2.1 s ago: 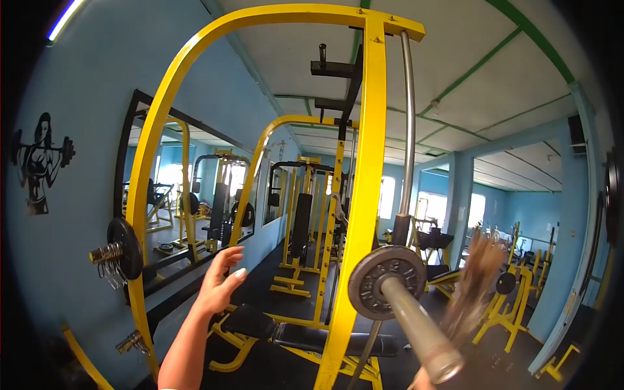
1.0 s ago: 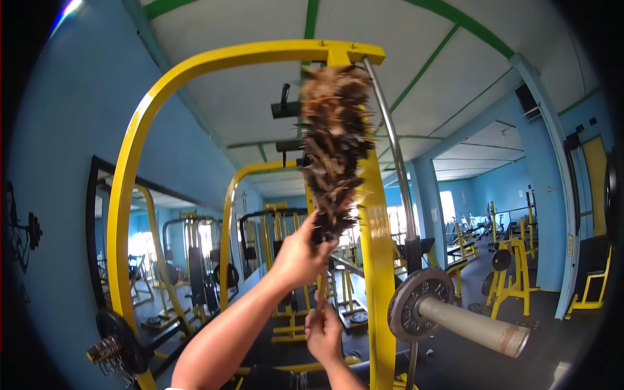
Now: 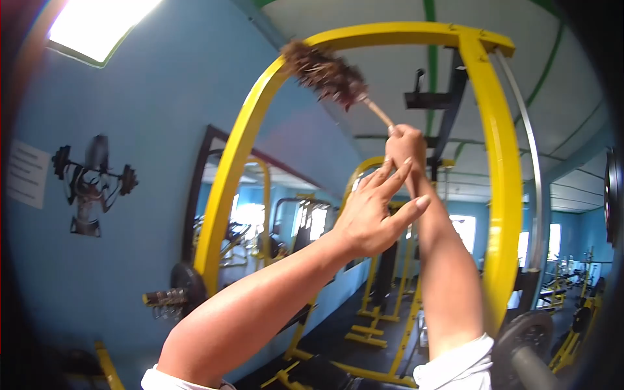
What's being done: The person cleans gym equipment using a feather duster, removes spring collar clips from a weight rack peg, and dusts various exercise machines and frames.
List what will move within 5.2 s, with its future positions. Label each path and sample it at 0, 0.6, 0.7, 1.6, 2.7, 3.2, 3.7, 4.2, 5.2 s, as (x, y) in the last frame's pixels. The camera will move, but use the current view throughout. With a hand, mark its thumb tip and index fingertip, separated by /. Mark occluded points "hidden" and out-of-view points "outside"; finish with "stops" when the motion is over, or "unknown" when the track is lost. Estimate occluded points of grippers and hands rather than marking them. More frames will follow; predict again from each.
brown feather duster: (333, 78) (217, 178) (216, 187) (196, 283) (137, 287) (141, 258) (160, 255) (169, 258) (163, 258)
left hand: (422, 204)/(401, 163) (197, 199)/(195, 176) (187, 205)/(186, 185) (215, 337)/(213, 338) (146, 337)/(147, 337) (154, 299)/(149, 290) (147, 292)/(148, 288) (155, 292)/(161, 284) (155, 288)/(165, 283)
right hand: (392, 129)/(392, 139) (290, 197)/(296, 203) (284, 212)/(289, 216) (223, 362)/(224, 356) (162, 315)/(186, 306) (162, 312)/(183, 304) (161, 311)/(186, 297) (161, 310)/(183, 296) (157, 307)/(180, 292)

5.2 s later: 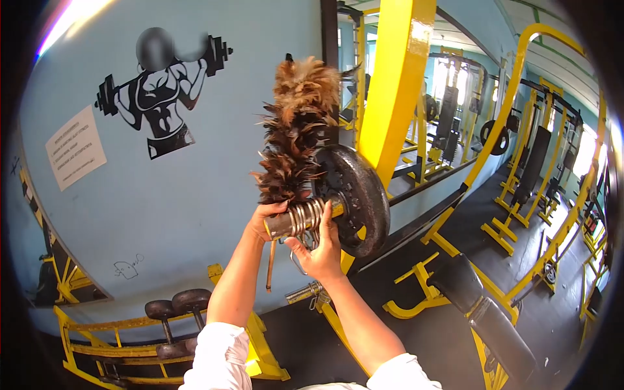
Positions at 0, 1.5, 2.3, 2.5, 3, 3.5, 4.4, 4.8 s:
brown feather duster: (294, 146) (253, 152) (232, 161) (231, 156) (200, 240) (280, 326) (300, 351) (296, 350)
bunch of metal spring collar clips: (306, 220) (288, 229) (281, 232) (273, 235) (255, 306) (304, 371) (320, 373) (315, 363)
left hand: (284, 205)/(301, 186) (279, 224)/(280, 206) (284, 240)/(270, 220) (276, 242)/(261, 221) (254, 315)/(235, 295) (308, 371)/(299, 363) (308, 365)/(310, 365) (305, 366)/(305, 365)
right hand: (287, 242)/(330, 204) (293, 235)/(307, 204) (289, 236)/(295, 205) (281, 244)/(286, 210) (255, 321)/(254, 280) (295, 383)/(305, 347) (321, 370)/(320, 370) (317, 359)/(324, 362)

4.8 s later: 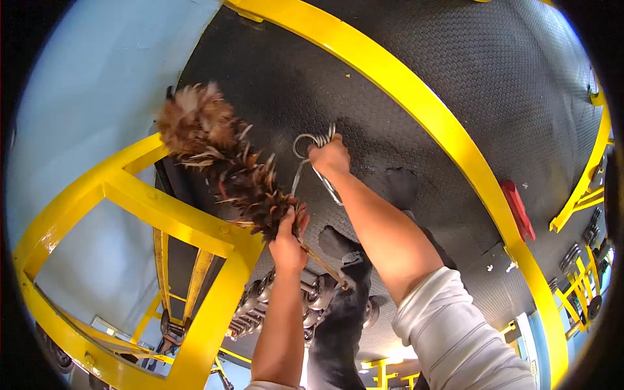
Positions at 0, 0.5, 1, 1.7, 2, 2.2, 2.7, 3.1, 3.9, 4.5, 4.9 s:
brown feather duster: (239, 175) (240, 194) outside hidden hidden hidden hidden hidden hidden hidden hidden
bunch of metal spring collar clips: (316, 154) (303, 160) stops
left hand: (288, 212)/(288, 201) (297, 240)/(303, 233) outside/(362, 386) unknown
right hand: (312, 149)/(334, 142) (310, 172)/(322, 164) outside unknown

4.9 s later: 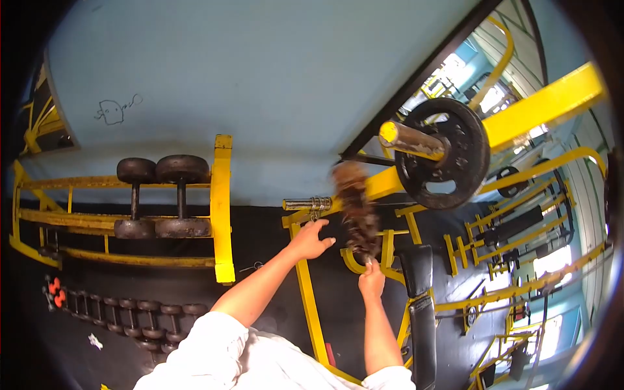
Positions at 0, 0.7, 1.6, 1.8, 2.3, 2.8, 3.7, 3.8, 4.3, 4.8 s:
brown feather duster: (357, 214) (338, 226) (265, 210) (266, 205) (270, 206) (270, 209) (269, 207) stops
bunch of metal spring collar clips: (318, 207) (318, 207) (320, 207) (319, 205) (319, 203) (318, 201) (317, 204) (316, 203) (307, 204) (299, 203)
left hand: (332, 241)/(325, 221) (312, 251)/(298, 237) (287, 227)/(280, 223) (288, 221)/(284, 222) (308, 225)/(309, 219) (309, 215)/(308, 214) (308, 218)/(306, 214) (308, 214)/(306, 212) (296, 213)/(293, 211) (287, 213)/(283, 210)
right hand: (367, 266)/(370, 260) (344, 275)/(344, 276) (306, 219)/(322, 212) (304, 216)/(321, 211) (335, 209)/(321, 206) (333, 203)/(321, 199) (333, 208)/(323, 205) (333, 208)/(323, 205) (317, 204)/(308, 209) (305, 208)/(301, 207)

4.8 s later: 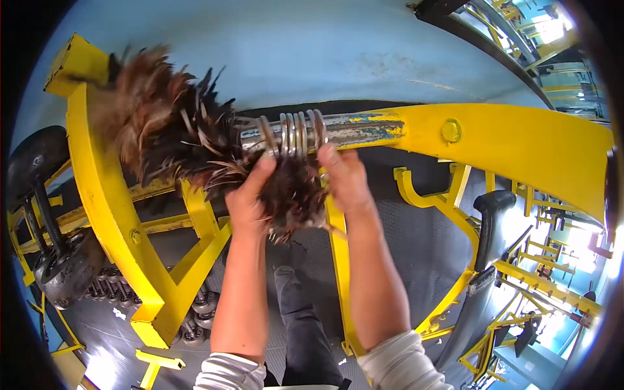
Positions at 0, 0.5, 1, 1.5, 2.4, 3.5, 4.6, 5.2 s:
brown feather duster: (205, 146) (157, 161) (234, 203) (276, 220) (255, 208) (329, 295) (359, 231) (308, 155)
bunch of metal spring collar clips: (294, 135) (208, 168) (267, 210) (291, 224) (285, 221) hidden (273, 225) (273, 225)
left hand: (266, 161)/(261, 146) (182, 184)/(190, 171) (253, 222)/(252, 216) (286, 239)/(286, 240) (256, 219)/(252, 218) (342, 340)/(340, 322) (209, 334)/(207, 281) (290, 266)/(282, 250)
right hand: (319, 145)/(311, 133) (206, 181)/(212, 155) (263, 214)/(259, 211) (292, 234)/(285, 235) (284, 219)/(287, 225) (323, 372)/(327, 363) (385, 329)/(394, 306) (325, 190)/(328, 181)

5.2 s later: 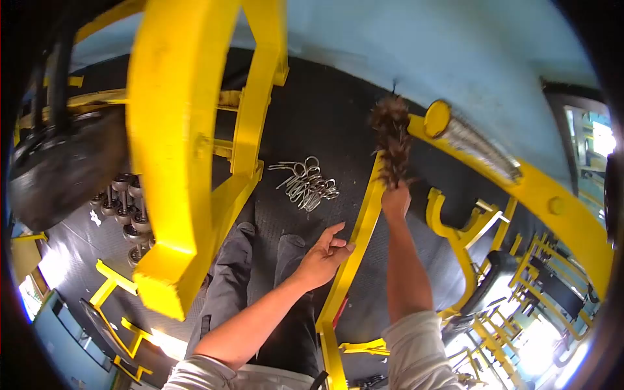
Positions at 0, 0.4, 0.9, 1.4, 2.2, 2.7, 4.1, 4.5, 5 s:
brown feather duster: (392, 144) (357, 171) (350, 359) outside outside outside outside outside outside
left hand: (350, 250)/(341, 229) (316, 267)/(306, 251) (357, 371)/(356, 333) outside outside outside outside outside outside
right hand: (393, 185)/(398, 177) (352, 211)/(359, 209) (321, 378)/(328, 368) outside outside outside outside outside outside

